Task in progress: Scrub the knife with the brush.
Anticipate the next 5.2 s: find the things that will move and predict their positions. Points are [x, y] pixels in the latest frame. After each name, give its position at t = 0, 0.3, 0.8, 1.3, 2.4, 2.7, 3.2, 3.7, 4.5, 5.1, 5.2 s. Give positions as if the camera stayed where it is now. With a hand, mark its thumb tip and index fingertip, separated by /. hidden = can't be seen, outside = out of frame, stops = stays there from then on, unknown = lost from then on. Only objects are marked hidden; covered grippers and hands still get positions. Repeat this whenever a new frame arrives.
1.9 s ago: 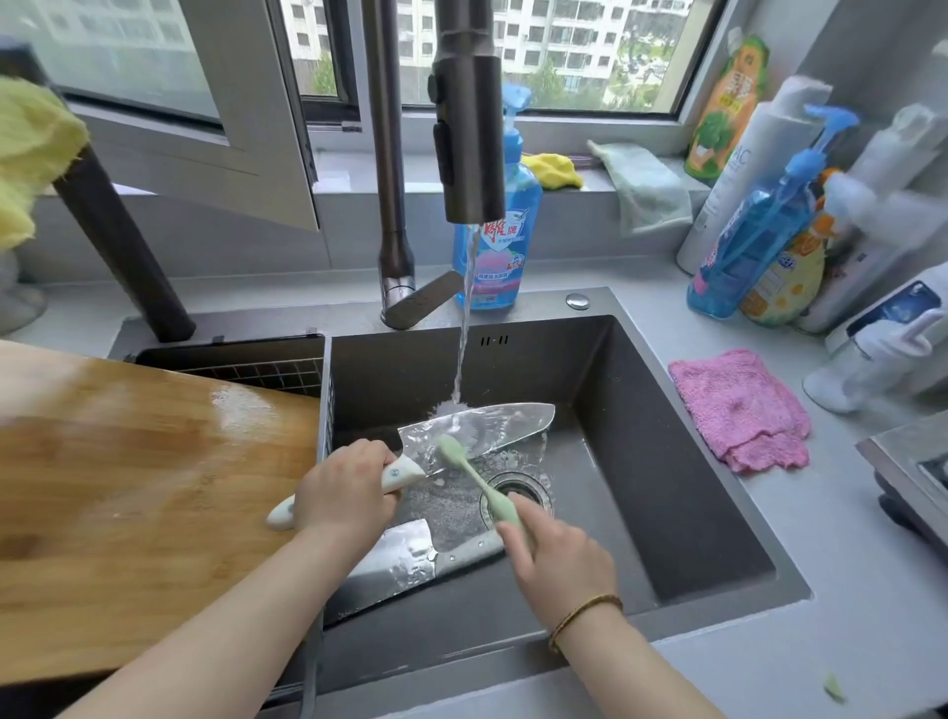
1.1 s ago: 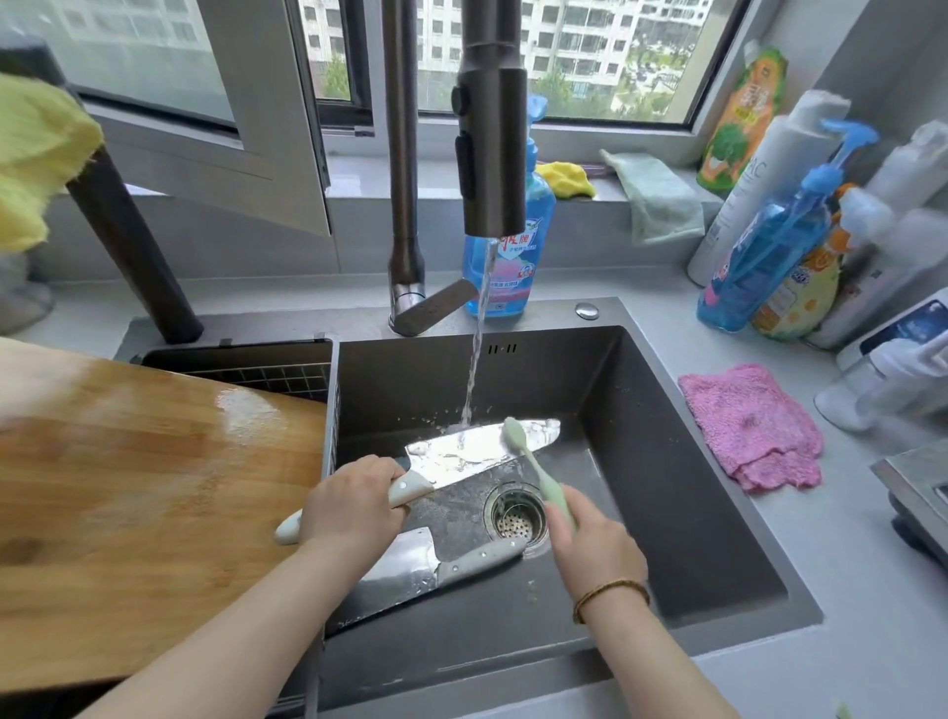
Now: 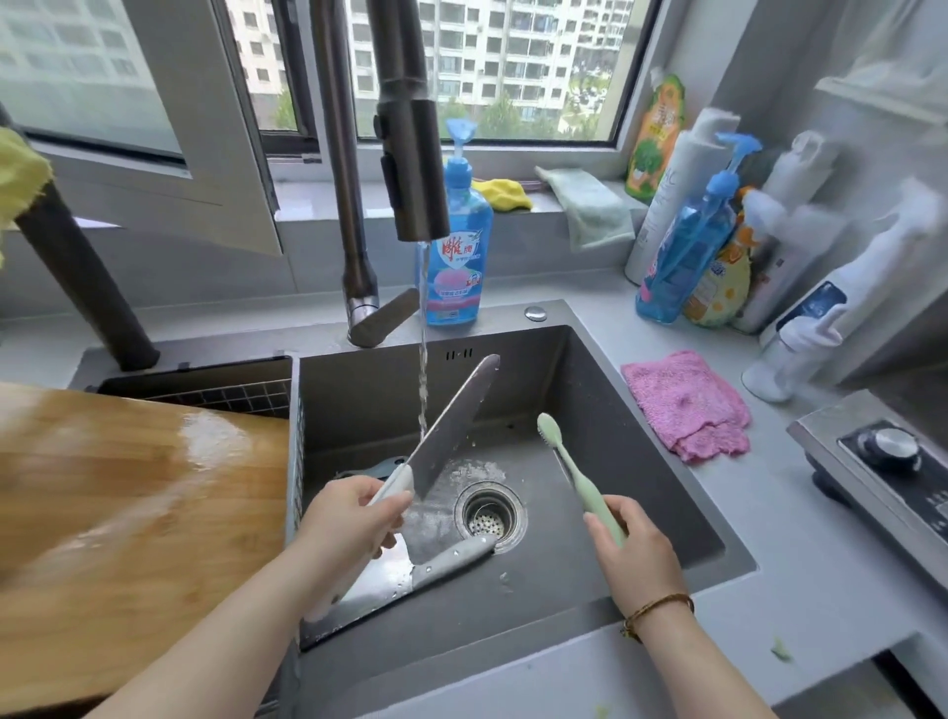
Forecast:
pointed knife with white handle: [418, 467] [321, 479] [187, 509] [176, 523] [273, 533] [264, 522] stops
cleaver with white handle: [393, 581] [393, 581] [393, 581] [393, 581] [393, 581] [393, 581] [384, 568] [393, 559] [388, 549] [369, 537] [366, 527]
light green toothbrush: [582, 483] [512, 471] [432, 478] [454, 491] [481, 488] [534, 488] [597, 475] [585, 479] [578, 483] stops
left hand: [407, 493]/[403, 511] [286, 517]/[312, 528] [186, 557]/[162, 531] [185, 557]/[143, 537] [263, 553]/[274, 555] [351, 470]/[360, 470] [453, 532]/[455, 517] [462, 545]/[469, 539] [442, 554]/[430, 580] [410, 549]/[413, 561] [400, 543]/[403, 557]
right hand: [586, 513]/[587, 503] [512, 500]/[515, 492] [435, 517]/[429, 510] [456, 528]/[455, 520] [490, 516]/[487, 530] [542, 504]/[543, 528] [601, 495]/[595, 501] [591, 494]/[579, 497] [585, 497]/[575, 501] stops

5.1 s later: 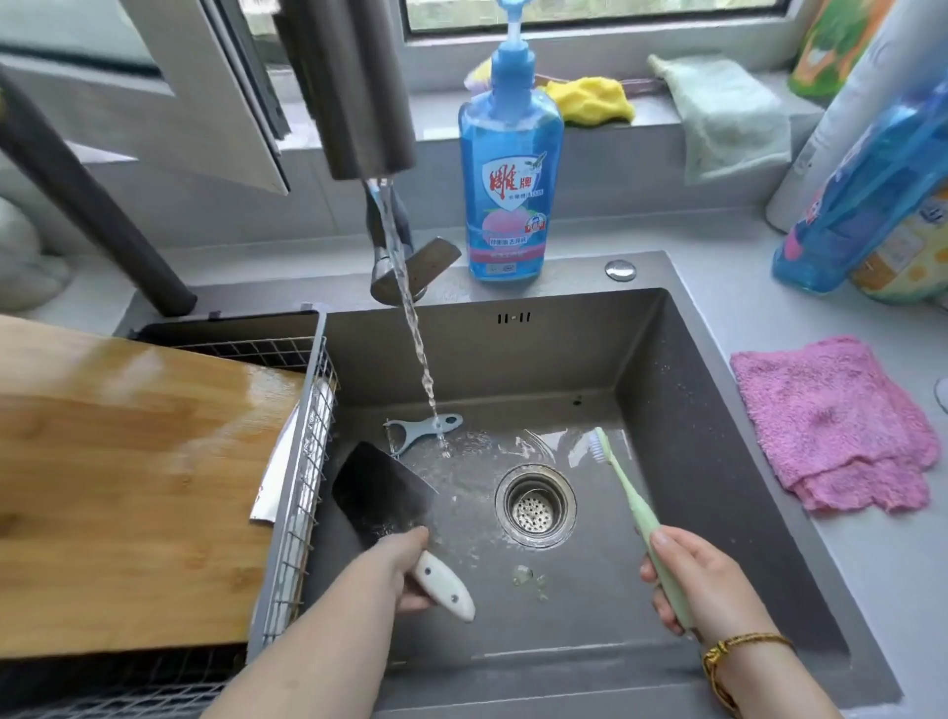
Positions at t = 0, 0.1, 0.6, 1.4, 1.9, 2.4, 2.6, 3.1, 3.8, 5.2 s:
cleaver with white handle: [397, 511] [393, 503] [388, 489] [421, 488] [452, 478] [439, 466] [436, 468] [429, 453] [432, 455] [403, 442]
light green toothbrush: [641, 514] [634, 514] [621, 523] [460, 494] [537, 448] [555, 443] [516, 464] [509, 515] [590, 481] [426, 497]
left hand: [430, 540]/[429, 556] [417, 534]/[418, 552] [375, 542]/[376, 559] [357, 535]/[363, 512] [390, 524]/[392, 502] [380, 509]/[380, 488] [377, 511]/[376, 489] [370, 504]/[373, 482] [386, 514]/[385, 482] [318, 559]/[332, 478]
right hand: [646, 535]/[630, 541] [642, 537]/[627, 545] [625, 546]/[611, 559] [468, 516]/[441, 520] [536, 459]/[517, 466] [551, 456]/[550, 452] [519, 476]/[514, 462] [507, 535]/[506, 518] [582, 504]/[581, 486] [433, 502]/[433, 508]

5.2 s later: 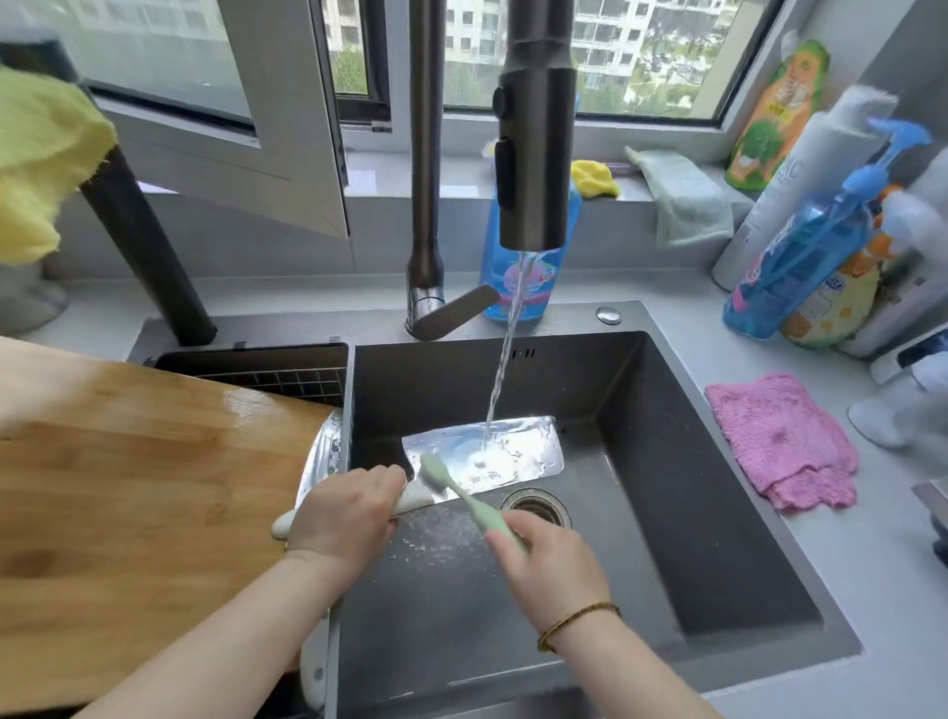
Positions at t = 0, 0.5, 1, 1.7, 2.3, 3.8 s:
cleaver with white handle: [444, 464] [444, 471] [445, 471] [446, 474] [440, 473] [465, 491]
light green toothbrush: [481, 511] [482, 477] [559, 482] [510, 525] [594, 521] [530, 523]
left hand: [373, 578]/[398, 497] [377, 566]/[398, 504] [380, 510]/[392, 494] [377, 514]/[392, 506] [353, 570]/[376, 529] [443, 512]/[421, 508]
right hand: [492, 514]/[486, 521] [488, 476]/[494, 498] [560, 479]/[561, 508] [516, 526]/[516, 531] [596, 523]/[592, 531] [542, 525]/[539, 528]

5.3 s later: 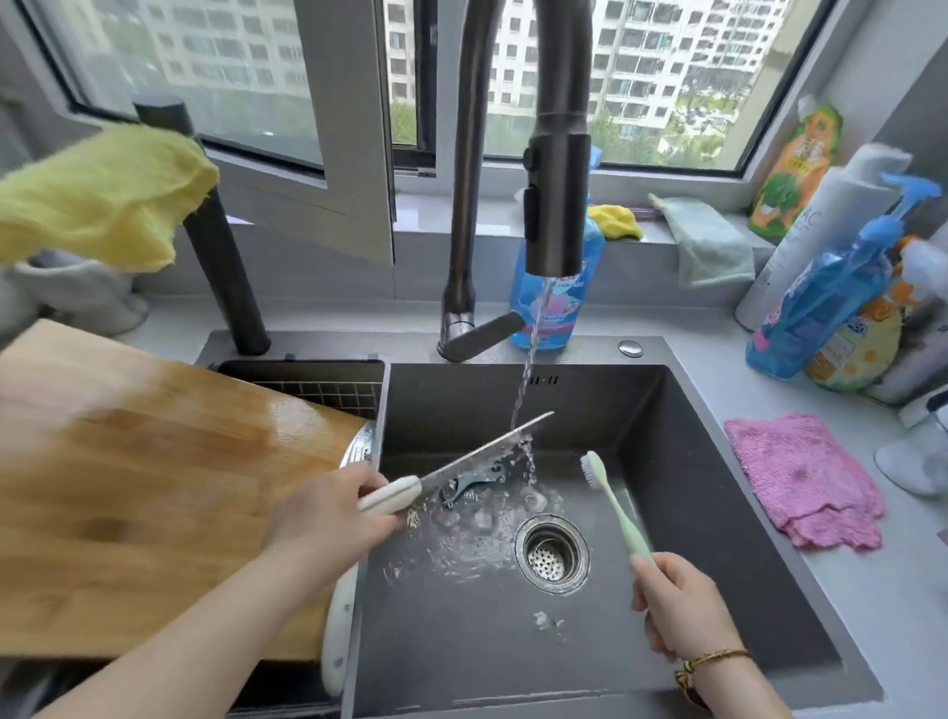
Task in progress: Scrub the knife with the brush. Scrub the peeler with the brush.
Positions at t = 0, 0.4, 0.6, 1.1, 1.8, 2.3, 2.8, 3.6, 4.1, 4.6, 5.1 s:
cleaver with white handle: [440, 476] [307, 449] [249, 475] [278, 504] [301, 505] [295, 481] [313, 493] [313, 502] stops
light green toothbrush: [625, 526] [556, 521] [548, 519] [537, 533] [559, 537] [558, 532] [577, 524] [636, 550] [635, 546] [634, 550] [640, 556]
light blue peeler: [471, 479] [471, 479] [471, 479] [471, 479] [471, 479] [471, 479] [471, 479] [477, 470] [471, 498] [470, 506] [481, 509]
left hand: [406, 499]/[396, 492] [264, 510]/[232, 508] [192, 528]/[170, 521] [243, 561]/[228, 543] [313, 555]/[285, 574] [330, 528]/[296, 539] [325, 526]/[311, 539] [461, 480]/[461, 484] [459, 488]/[452, 478] [465, 517]/[466, 530] [480, 529]/[491, 527]
right hand: [632, 558]/[639, 593] [562, 554]/[569, 586] [549, 555]/[554, 582] [539, 570]/[542, 590] [561, 572]/[563, 591] [560, 565]/[566, 588] [578, 553]/[584, 577] [637, 586]/[621, 562] [627, 576]/[618, 559] [624, 564]/[621, 557] [629, 585]/[630, 604]

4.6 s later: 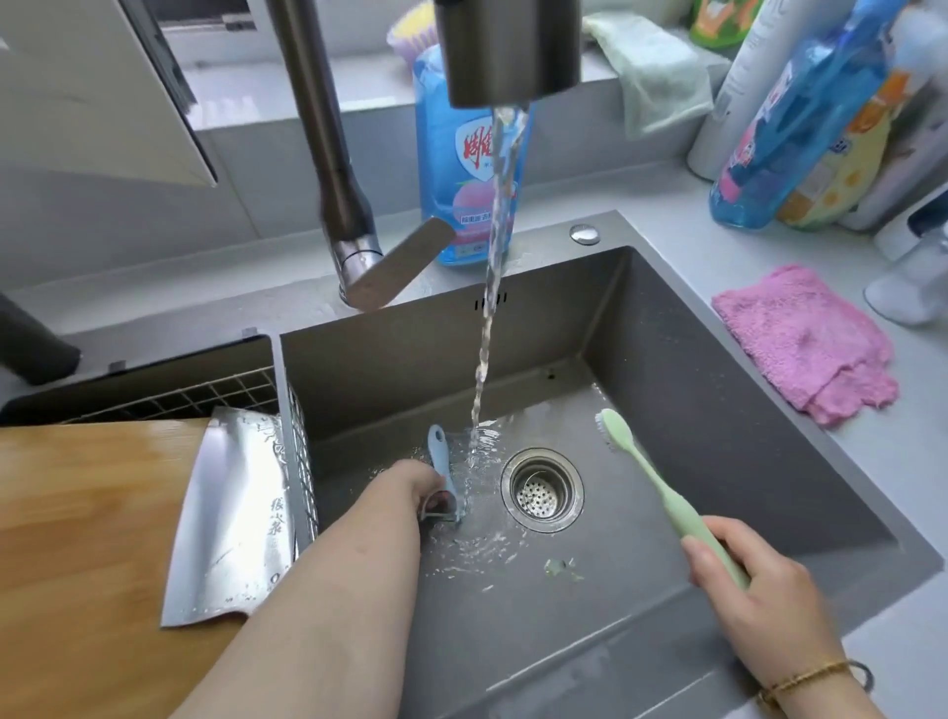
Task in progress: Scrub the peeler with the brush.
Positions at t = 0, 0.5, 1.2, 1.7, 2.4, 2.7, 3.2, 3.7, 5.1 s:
light green toothbrush: [675, 507] [679, 508] [581, 463] [550, 479] [523, 523] [523, 516] [524, 510] [536, 460] [543, 449]
light blue peeler: [441, 471] [460, 497] [482, 495] [438, 473] [476, 452] [466, 435] [470, 431] [491, 461] [458, 455]
left hand: [439, 486]/[444, 501] [466, 523]/[480, 520] [464, 501]/[489, 500] [440, 499]/[439, 474] [435, 496]/[433, 471] [440, 475]/[445, 465] [443, 466]/[454, 462] [443, 465]/[447, 462] [431, 489]/[414, 454]
right hand: [664, 525]/[663, 524] [670, 543]/[685, 576] [593, 493]/[585, 528] [561, 510]/[569, 543] [532, 541]/[541, 554] [538, 533]/[537, 542] [535, 528]/[539, 539] [555, 479]/[553, 518] [554, 459]/[561, 493]

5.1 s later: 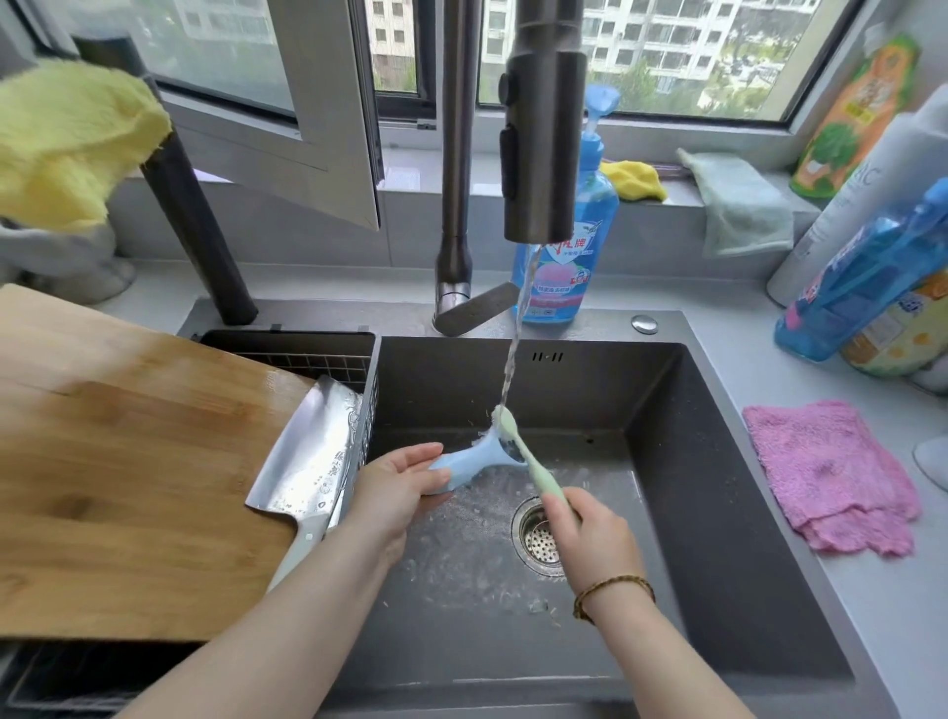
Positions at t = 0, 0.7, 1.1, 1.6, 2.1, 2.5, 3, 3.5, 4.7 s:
light green toothbrush: [541, 476] [566, 488] [554, 501] [535, 490] [539, 484] [511, 513] [534, 486] [529, 480] [562, 499]
light blue peeler: [476, 460] [465, 456] [461, 470] [443, 459] [460, 477] [441, 451] [474, 435] [465, 426] [465, 437]
left hand: [448, 475]/[444, 447] [429, 477]/[429, 449] [424, 485]/[424, 460] [405, 482]/[406, 462] [419, 498]/[420, 480] [411, 469]/[407, 453] [450, 450]/[447, 433] [439, 436]/[433, 415] [430, 453]/[424, 432]
right hand: [546, 485]/[545, 516] [570, 502]/[575, 552] [557, 511]/[575, 560] [543, 506]/[548, 556] [548, 500]/[557, 550] [513, 527]/[510, 565] [543, 497]/[538, 510] [538, 496]/[536, 535] [542, 532]/[562, 542]

